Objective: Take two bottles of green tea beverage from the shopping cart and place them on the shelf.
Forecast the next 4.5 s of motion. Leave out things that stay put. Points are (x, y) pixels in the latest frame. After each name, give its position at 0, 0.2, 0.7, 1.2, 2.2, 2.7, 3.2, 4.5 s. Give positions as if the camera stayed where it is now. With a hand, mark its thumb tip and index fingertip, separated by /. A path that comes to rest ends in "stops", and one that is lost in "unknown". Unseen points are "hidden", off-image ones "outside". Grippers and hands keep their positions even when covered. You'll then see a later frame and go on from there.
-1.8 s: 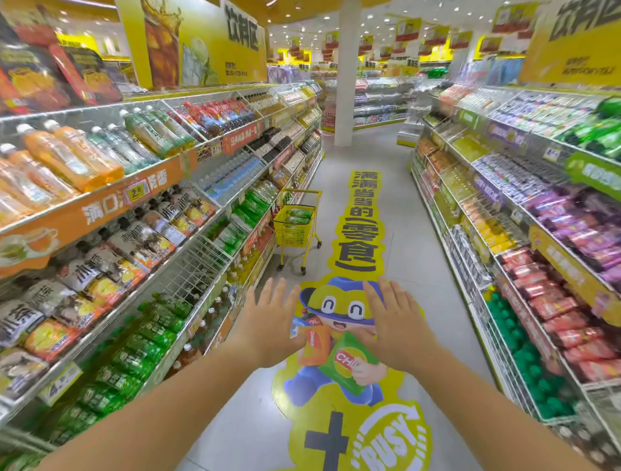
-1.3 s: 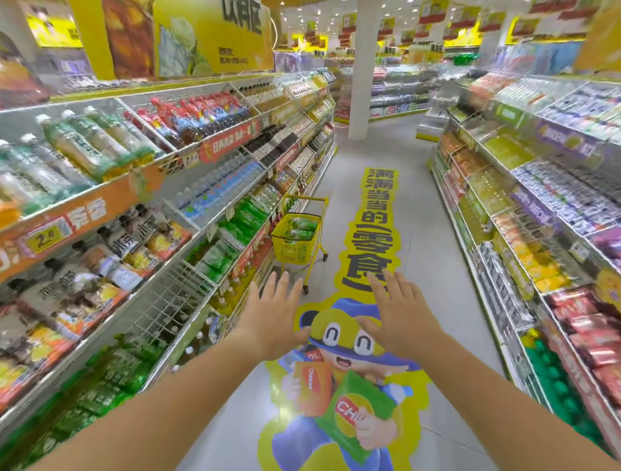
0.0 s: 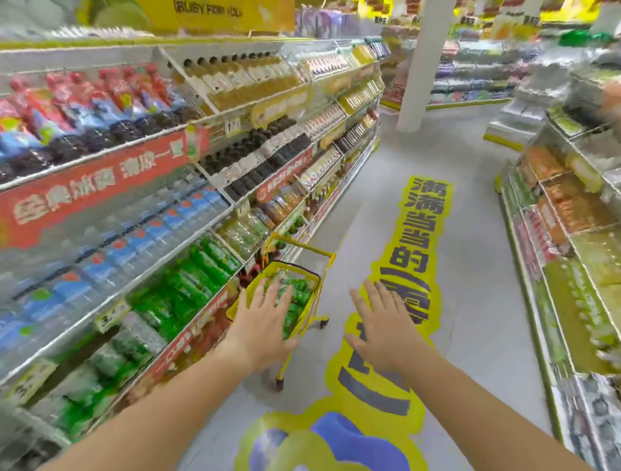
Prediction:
green tea bottle: hidden hidden hidden (270, 286) (273, 312) (266, 309) (259, 256) outside
green tea bottle: hidden hidden hidden (281, 268) (288, 293) (284, 282) (271, 234) (81, 391)
left hand: (301, 331)/(289, 281) (301, 302)/(281, 266) (274, 268)/(249, 254) (278, 289)/(254, 284) (280, 312)/(276, 314) (276, 304)/(267, 319) (269, 250)/(259, 260) (82, 470)/outside
right hand: (345, 330)/(354, 287) (338, 297)/(344, 270) (297, 259)/(295, 241) (286, 274)/(279, 260) (290, 300)/(293, 295) (286, 288)/(287, 286) (275, 239)/(271, 239) (99, 407)/(88, 392)

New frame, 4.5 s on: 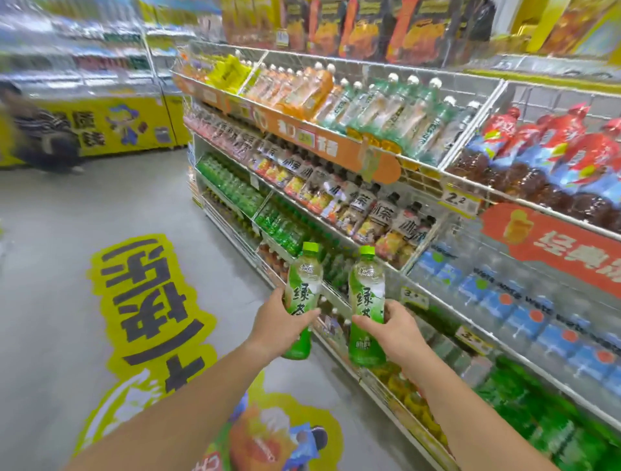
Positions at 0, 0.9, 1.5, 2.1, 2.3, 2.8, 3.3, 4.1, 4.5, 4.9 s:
green tea bottle: (304, 299) (237, 222) (266, 237) (326, 264) (339, 266) (345, 273) (349, 276) stops
green tea bottle: (367, 305) (276, 221) (291, 243) (342, 277) (352, 275) (356, 280) stops
left hand: (319, 311)/(301, 304) (247, 226)/(235, 227) (270, 241)/(264, 239) (327, 269)/(324, 267) (340, 272)/(338, 268) (347, 276)/(342, 274) (352, 281)/(345, 278) (343, 285)/(348, 271) (338, 285)/(346, 272) (338, 286)/(344, 270)
right hand: (352, 315)/(367, 310) (270, 231)/(276, 225) (284, 251)/(290, 247) (336, 280)/(341, 280) (345, 276)/(354, 278) (351, 281)/(355, 281) (354, 284)/(355, 283) (352, 288)/(362, 287) (345, 289)/(361, 280) (339, 286)/(353, 276)

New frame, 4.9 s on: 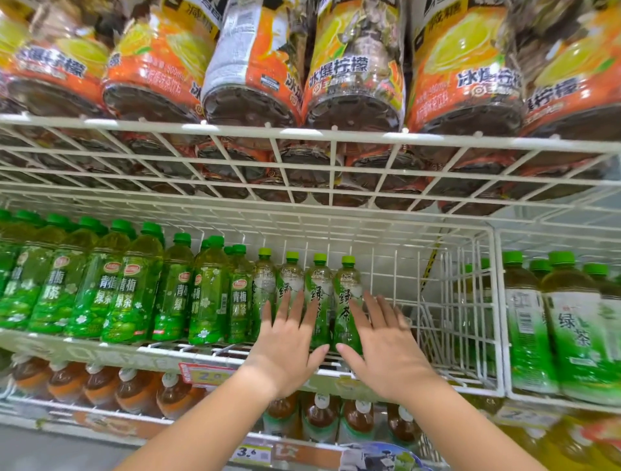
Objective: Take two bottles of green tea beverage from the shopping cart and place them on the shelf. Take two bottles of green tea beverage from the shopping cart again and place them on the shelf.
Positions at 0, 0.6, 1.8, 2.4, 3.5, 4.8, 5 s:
left hand: (330, 341)/(315, 294) (334, 341)/(312, 279) unknown
right hand: (338, 340)/(351, 293) (369, 344)/(379, 292) unknown

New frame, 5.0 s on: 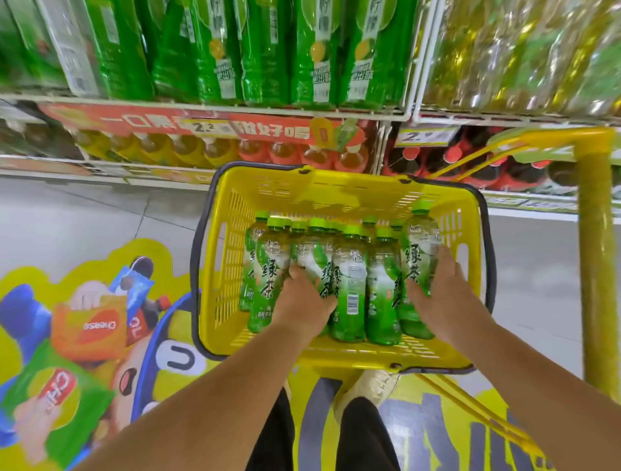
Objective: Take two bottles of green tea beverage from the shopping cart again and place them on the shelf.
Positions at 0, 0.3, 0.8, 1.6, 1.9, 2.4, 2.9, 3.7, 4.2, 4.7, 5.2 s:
green tea bottle: (315, 274) (316, 274) (305, 275) hidden hidden hidden hidden hidden hidden hidden outside
green tea bottle: (419, 269) (417, 267) (400, 275) hidden hidden hidden hidden hidden hidden outside outside
left hand: (335, 296)/(289, 261) (331, 303)/(301, 275) (320, 310)/(295, 292) unknown
right hand: (405, 279)/(441, 244) (398, 280)/(433, 248) (391, 307)/(412, 285) unknown

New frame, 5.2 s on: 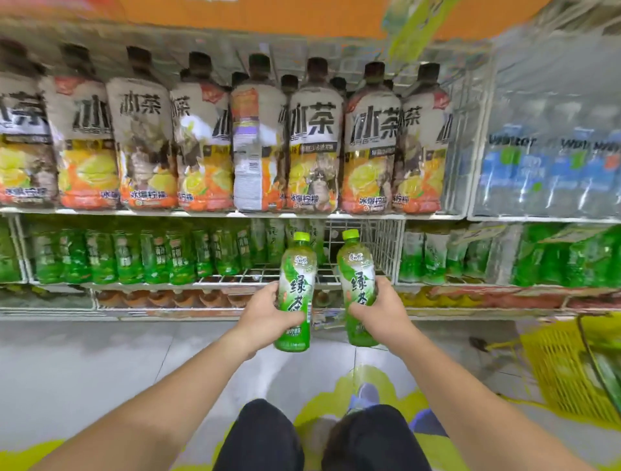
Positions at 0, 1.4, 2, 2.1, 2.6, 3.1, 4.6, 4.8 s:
green tea bottle: (296, 291) (342, 246) stops
green tea bottle: (358, 287) (360, 243) stops
left hand: (303, 322)/(300, 299) (342, 246)/(337, 247) (343, 244)/(330, 230) (343, 244)/(335, 241) (337, 257)/(331, 237) (339, 267)/(329, 239) outside/(588, 355) outside
right hand: (347, 306)/(358, 287) (354, 246)/(361, 237) (351, 246)/(357, 239) (353, 246)/(357, 243) (354, 260)/(367, 236) (344, 265)/(353, 241) outside outside

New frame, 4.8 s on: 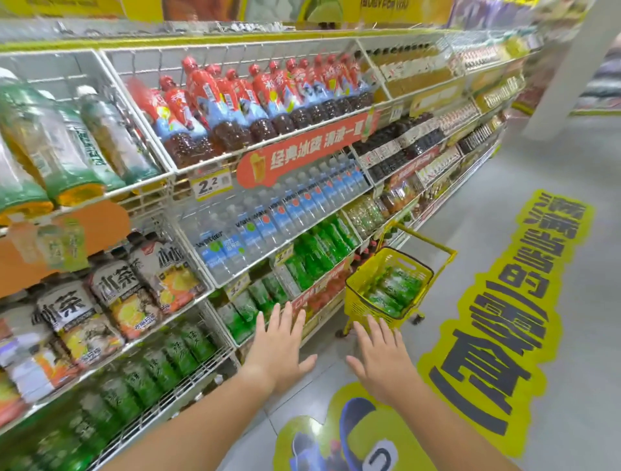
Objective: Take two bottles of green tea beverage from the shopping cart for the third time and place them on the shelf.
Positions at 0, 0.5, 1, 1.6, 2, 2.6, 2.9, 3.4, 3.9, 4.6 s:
green tea bottle: hidden hidden hidden hidden (398, 281) (398, 281) (398, 281) (398, 281) (397, 282) (389, 247)
green tea bottle: hidden hidden hidden hidden (399, 285) (399, 285) (399, 285) (399, 285) (400, 281) (397, 245)
left hand: (317, 352)/(302, 306) (443, 306)/(422, 270) (446, 256)/(431, 231) (422, 227)/(403, 213) (414, 244)/(389, 244) (398, 280)/(378, 274) (392, 291)/(372, 287) (400, 285)/(400, 288) (401, 284)/(394, 290) (395, 254)/(382, 256)
right hand: (350, 349)/(363, 343) (468, 318)/(471, 305) (473, 256)/(476, 248) (429, 236)/(425, 229) (416, 241)/(409, 240) (406, 274)/(395, 266) (404, 282)/(396, 273) (405, 290)/(395, 276) (407, 286)/(403, 282) (399, 249)/(399, 243)

